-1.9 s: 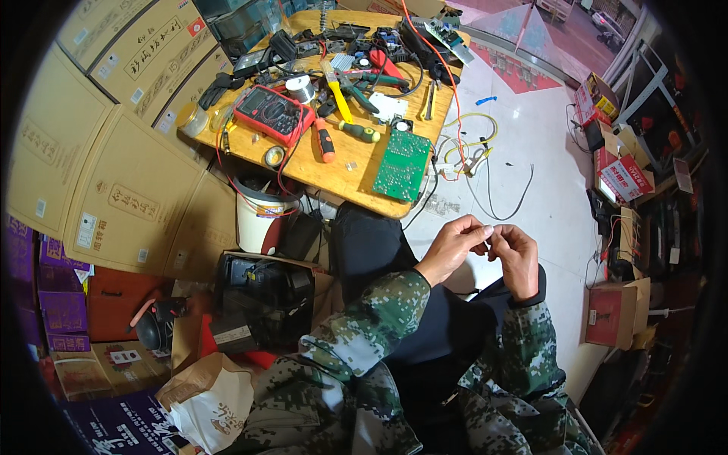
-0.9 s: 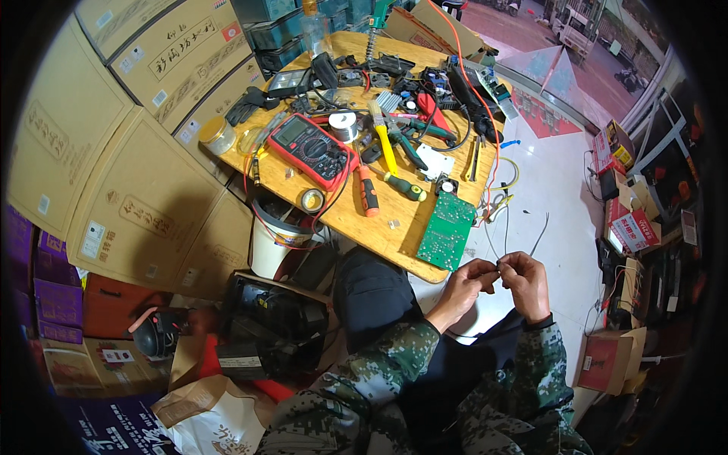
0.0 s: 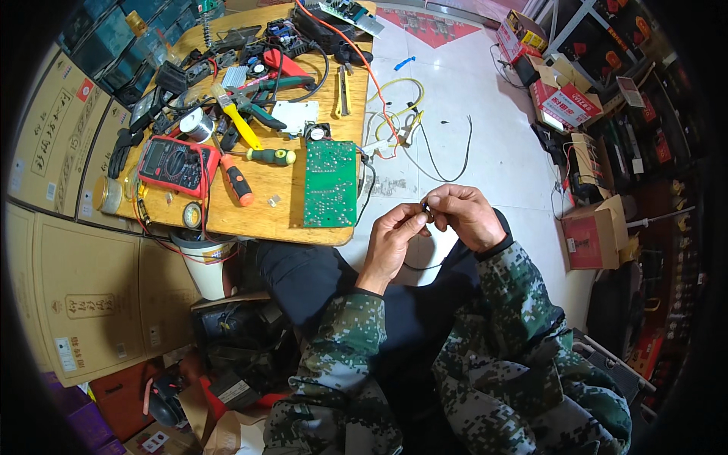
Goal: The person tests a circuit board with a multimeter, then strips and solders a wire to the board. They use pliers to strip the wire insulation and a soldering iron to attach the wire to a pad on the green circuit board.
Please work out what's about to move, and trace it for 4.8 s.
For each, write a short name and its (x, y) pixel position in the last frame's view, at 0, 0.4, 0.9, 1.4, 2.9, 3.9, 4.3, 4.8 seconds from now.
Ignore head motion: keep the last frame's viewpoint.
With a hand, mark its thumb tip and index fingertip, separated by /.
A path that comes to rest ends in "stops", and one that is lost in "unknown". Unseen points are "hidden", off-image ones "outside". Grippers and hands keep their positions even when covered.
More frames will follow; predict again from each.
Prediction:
thin black wire: (423, 267) (422, 268) (420, 266) (421, 265) (409, 263) (422, 270) stops
left hand: (422, 215)/(428, 214) (422, 218)/(428, 215) (419, 215)/(423, 212) (421, 216)/(423, 215) (384, 197)/(393, 205) (431, 216)/(431, 224) (430, 218)/(434, 229) (425, 219)/(431, 229)
right hand: (436, 199)/(427, 202) (439, 201)/(429, 205) (436, 203)/(427, 206) (437, 201)/(428, 209) (434, 226)/(431, 228) (437, 214)/(432, 220) (444, 207)/(438, 214) (440, 207)/(435, 215)

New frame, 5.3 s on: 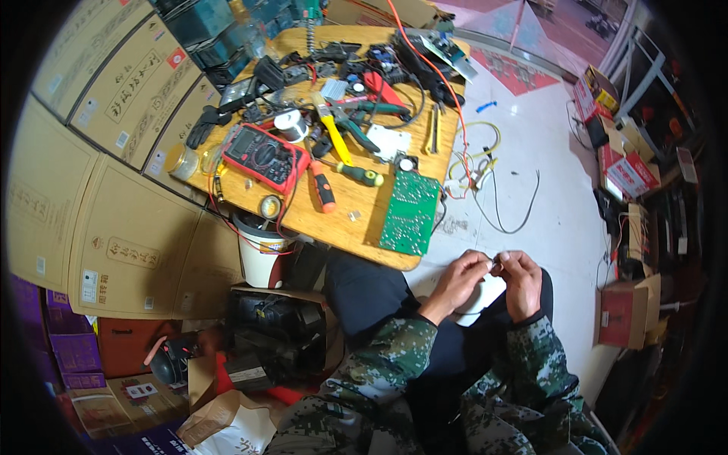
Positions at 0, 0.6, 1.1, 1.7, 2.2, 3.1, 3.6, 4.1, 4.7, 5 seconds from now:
thin black wire: (491, 264) (466, 311) (460, 312) (461, 312) (468, 313) (467, 311) (467, 310) (467, 310) (471, 309) (475, 310)
green-handled needle-nose pliers: (349, 114) (349, 114) (354, 95) (563, 130) (536, 251) (532, 253) (504, 273) (504, 275) (537, 252) (521, 251)
left hand: (487, 264)/(493, 269) (480, 253)/(486, 256) (478, 251)/(481, 254) (479, 250)/(480, 253) (481, 246)/(485, 249) (472, 249)/(475, 250) (477, 251)/(477, 255) (478, 257)/(479, 261) (486, 259)/(492, 258) (489, 268)/(489, 267)
right hand: (506, 254)/(501, 261) (388, 151)/(413, 109) (366, 91)/(379, 97) (576, 154)/(568, 171) (533, 273)/(530, 262) (522, 301)/(525, 284) (515, 298)/(519, 264) (515, 299)/(518, 270) (509, 276)/(521, 264) (496, 275)/(508, 260)

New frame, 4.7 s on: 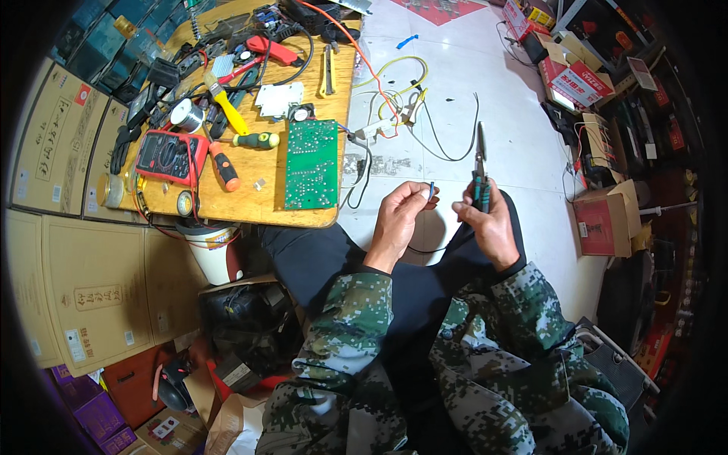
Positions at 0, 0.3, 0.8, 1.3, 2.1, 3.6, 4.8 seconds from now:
green-handled needle-nose pliers: (480, 173) (459, 175) (470, 172) (480, 165) (450, 187) (429, 194) (432, 198)
left hand: (426, 192)/(433, 190) (433, 202)/(432, 200) (441, 206)/(443, 207) (442, 206)/(444, 209) (430, 196)/(435, 198) (417, 193)/(421, 195) (419, 196)/(424, 199)
right hand: (456, 205)/(467, 190) (439, 207)/(450, 189) (451, 194)/(460, 182) (454, 191)/(461, 180) (450, 210)/(462, 179) (437, 220)/(451, 187) (442, 223)/(445, 203)

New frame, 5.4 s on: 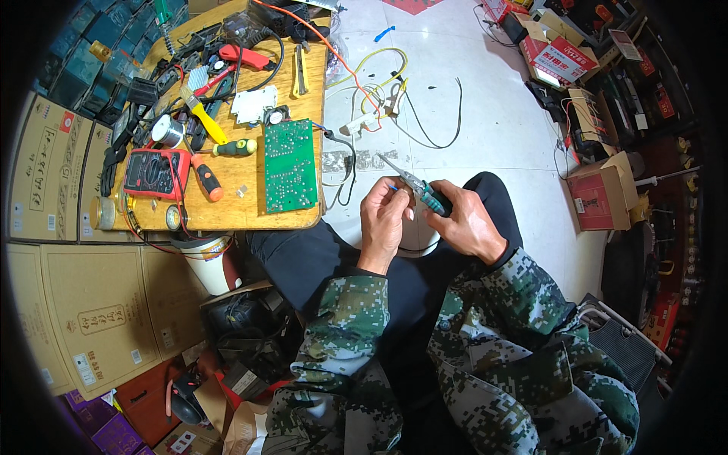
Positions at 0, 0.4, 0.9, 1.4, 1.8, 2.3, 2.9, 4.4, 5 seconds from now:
green-handled needle-nose pliers: (421, 189) (421, 189) (439, 183) (460, 157) (459, 154) (487, 151) (423, 187) stops
left hand: (405, 189)/(410, 189) (407, 188)/(410, 189) (409, 191)/(410, 193) (414, 188)/(417, 194) (422, 194)/(426, 196) (413, 187)/(421, 181) (413, 196)/(420, 204) (410, 194)/(419, 198) (411, 193)/(420, 198)
right hand: (431, 215)/(433, 193) (431, 212)/(434, 193) (448, 207)/(441, 208) (439, 190)/(442, 179) (433, 189)/(438, 177) (464, 177)/(464, 167) (445, 212)/(444, 177) stops

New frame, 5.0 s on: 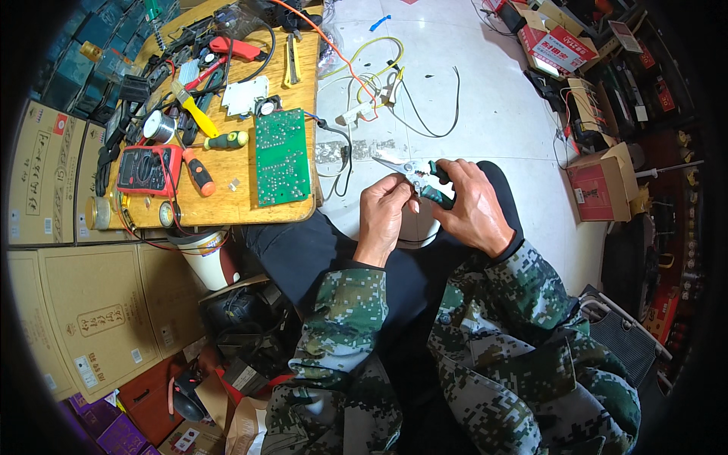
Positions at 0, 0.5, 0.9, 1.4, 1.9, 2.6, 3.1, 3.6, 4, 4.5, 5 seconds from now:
green-handled needle-nose pliers: (419, 177) (423, 178) (430, 181) (490, 144) (456, 144) (460, 150) (414, 169) (414, 176) (412, 177) (417, 171) (420, 182)
left hand: (408, 183)/(418, 188) (410, 183)/(419, 185) (416, 187)/(421, 190) (409, 181)/(422, 179) (409, 182)/(415, 179) (405, 179)/(406, 182) (404, 184)/(409, 183) (410, 183)/(418, 178) (401, 179)/(412, 175) (394, 174)/(401, 175) (411, 183)/(415, 175)
right hand: (441, 204)/(441, 167) (446, 202)/(442, 175) (448, 207)/(445, 189) (477, 168)/(475, 159) (433, 184)/(437, 169) (444, 180)/(445, 164) (426, 201)/(435, 162) (432, 203)/(438, 163) (435, 205)/(437, 163) (437, 201)/(444, 158) (438, 210)/(441, 172)

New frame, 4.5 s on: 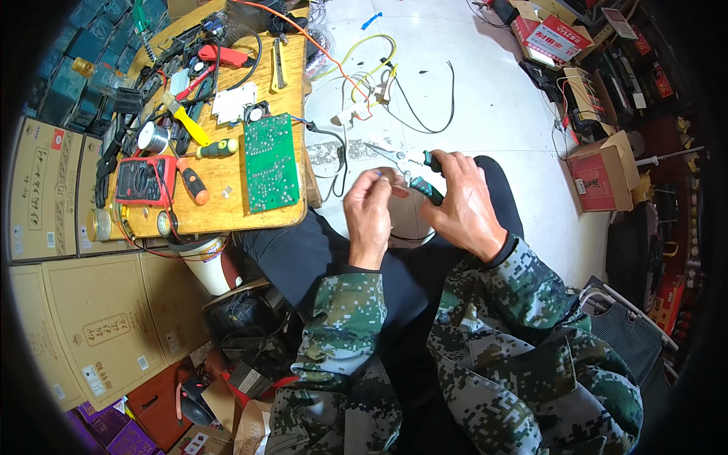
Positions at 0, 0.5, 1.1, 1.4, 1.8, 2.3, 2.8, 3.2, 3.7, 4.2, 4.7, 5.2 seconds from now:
thin black wire: (409, 238) (417, 238) (412, 238) (410, 239) (408, 239) (408, 239) (408, 240) (408, 240) (409, 239) (411, 233) (406, 243) (400, 200)
green-handled needle-nose pliers: (411, 169) (415, 180) (413, 170) (407, 175) (405, 175) (405, 176) (405, 176) (405, 177) (408, 177) (434, 166) (457, 148) (473, 120)
left hand: (387, 174)/(395, 174) (405, 181)/(409, 174) (398, 182)/(405, 179) (397, 177)/(406, 175) (393, 178)/(402, 175) (394, 177)/(403, 174) (392, 176)/(401, 176) (393, 177)/(401, 180) (395, 178)/(402, 182) (400, 184)/(402, 187) (385, 177)/(394, 180) (394, 180)/(403, 172)
right hand: (432, 199)/(438, 155) (434, 208)/(435, 169) (425, 197)/(438, 156) (421, 202)/(431, 162) (423, 204)/(430, 163) (421, 204)/(429, 165) (418, 204)/(426, 168) (421, 203)/(427, 177) (429, 202)/(426, 179) (445, 197)/(434, 188) (458, 167)/(449, 165) (480, 129)/(464, 128)

